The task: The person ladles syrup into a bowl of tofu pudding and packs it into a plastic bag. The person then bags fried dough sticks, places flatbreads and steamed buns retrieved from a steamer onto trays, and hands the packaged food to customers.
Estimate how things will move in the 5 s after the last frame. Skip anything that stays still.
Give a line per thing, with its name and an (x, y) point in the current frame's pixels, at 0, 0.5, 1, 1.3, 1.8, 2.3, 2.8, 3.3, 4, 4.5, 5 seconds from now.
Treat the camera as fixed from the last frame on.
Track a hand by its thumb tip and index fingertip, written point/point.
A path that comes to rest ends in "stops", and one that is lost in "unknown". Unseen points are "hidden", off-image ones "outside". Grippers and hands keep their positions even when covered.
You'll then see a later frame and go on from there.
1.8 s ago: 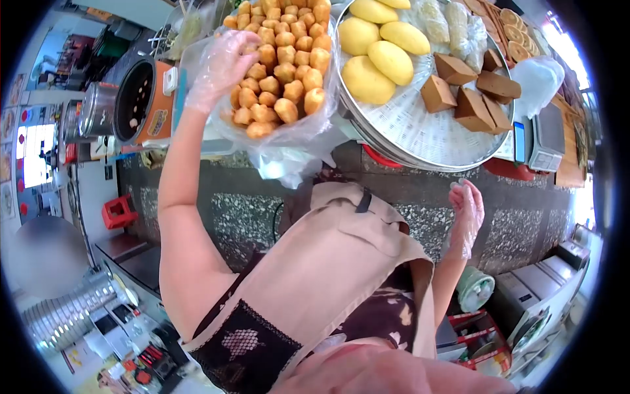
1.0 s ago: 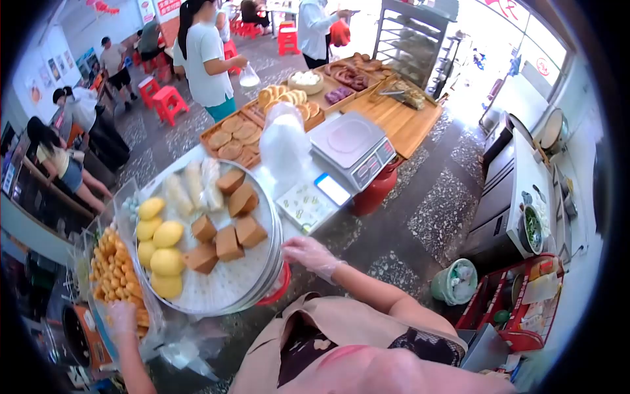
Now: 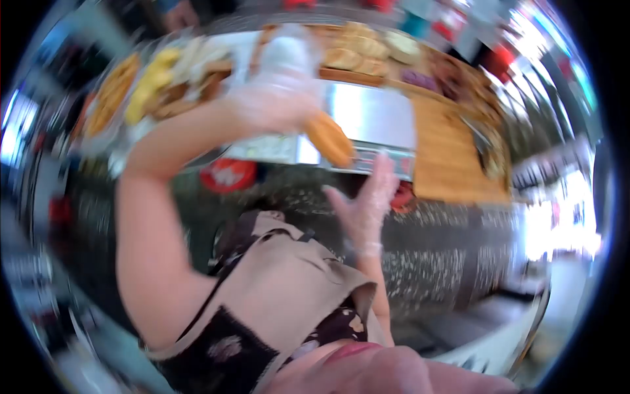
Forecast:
long golden fried dough stick: (326, 136) (332, 167) (162, 125) (164, 129) (164, 129) (164, 129) (164, 129) (147, 106) (119, 156) (136, 176) (160, 177)
clear plastic bag: hidden hidden (128, 150) (132, 169) (137, 178) (135, 183) (128, 181) (131, 164) (125, 168) (130, 181) (156, 173)
left hand: (292, 115)/(300, 109) (187, 154)/(185, 151) (117, 149)/(118, 151) (123, 183)/(122, 185) (99, 165)/(96, 157) (120, 186)/(122, 182) (109, 178)/(107, 175) (112, 164)/(115, 155) (105, 170)/(115, 148) (106, 174)/(117, 157) (122, 150)/(124, 149)
right hand: (336, 190)/(378, 160) (293, 189)/(305, 167) (123, 138)/(120, 122) (115, 146)/(119, 155) (119, 175)/(121, 172) (121, 185)/(129, 187) (124, 176)/(123, 168) (119, 122)/(123, 114) (93, 156)/(95, 146) (116, 192)/(120, 187) (148, 193)/(150, 190)

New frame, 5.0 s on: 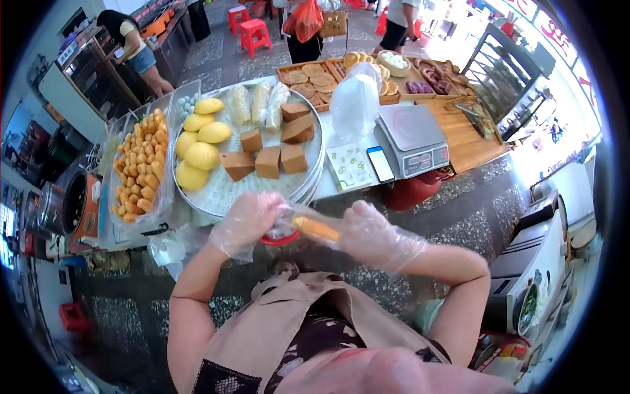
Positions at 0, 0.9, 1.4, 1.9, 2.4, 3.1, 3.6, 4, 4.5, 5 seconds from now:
long golden fried dough stick: (317, 230) (323, 106) (291, 50) (285, 60) (294, 27) stops
clear plastic bag: (313, 227) (323, 97) (272, 43) (265, 57) (288, 25) stops
left hand: (283, 208)/(279, 207) (336, 15)/(332, 10) outside outside/(276, 1) (295, 77)/(295, 56) (329, 152)/(328, 144) (328, 147)/(322, 136) (333, 148)/(322, 140) (333, 146)/(325, 143) (330, 145)/(321, 138)
right hand: (352, 240)/(354, 235) outside (306, 34)/(299, 28) (303, 41)/(294, 39) (373, 54)/(373, 51) (381, 164)/(379, 165) (414, 173)/(413, 175) (450, 171)/(449, 172) (437, 158)/(435, 158) (422, 125)/(420, 126)

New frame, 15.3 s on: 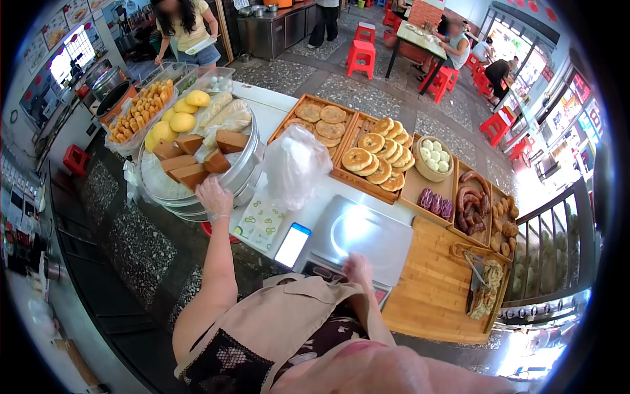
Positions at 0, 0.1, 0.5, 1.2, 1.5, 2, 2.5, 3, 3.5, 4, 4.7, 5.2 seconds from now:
right hand: (351, 253)/(349, 254) (351, 253)/(350, 254) (352, 252)/(351, 253) (355, 252)/(351, 253) (357, 253)/(354, 254) (353, 252)/(351, 253) (353, 254)/(351, 255) (353, 255)/(350, 257) (356, 256)/(353, 258) (355, 256)/(352, 258) (379, 256)/(376, 257) (395, 259)/(394, 262)

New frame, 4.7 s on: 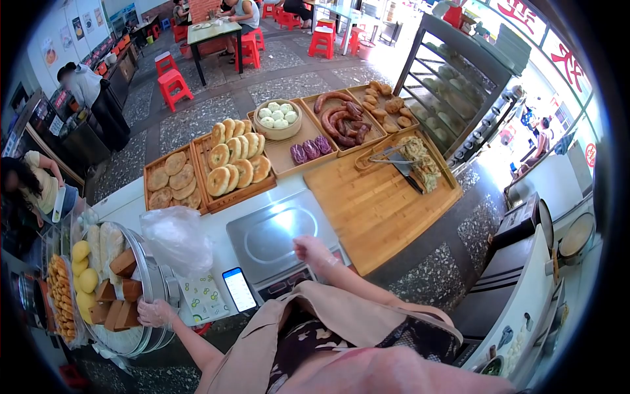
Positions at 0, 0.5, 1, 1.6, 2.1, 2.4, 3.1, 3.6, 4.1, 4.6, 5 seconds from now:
left hand: (148, 304)/(142, 299) (149, 304)/(141, 301) (149, 304)/(141, 300) (149, 304)/(141, 300) (151, 304)/(143, 300) (150, 305)/(141, 299) (149, 304)/(141, 299) (148, 303)/(141, 298) (150, 301)/(143, 300) (155, 286)/(148, 289) (148, 301)/(142, 300)
right hand: (296, 240)/(295, 243) (311, 229)/(313, 231) (302, 233)/(302, 235) (301, 236)/(299, 237) (301, 238)/(300, 239) (301, 236)/(300, 239) (296, 235)/(294, 237) (313, 224)/(311, 229) (354, 253)/(360, 246) stops

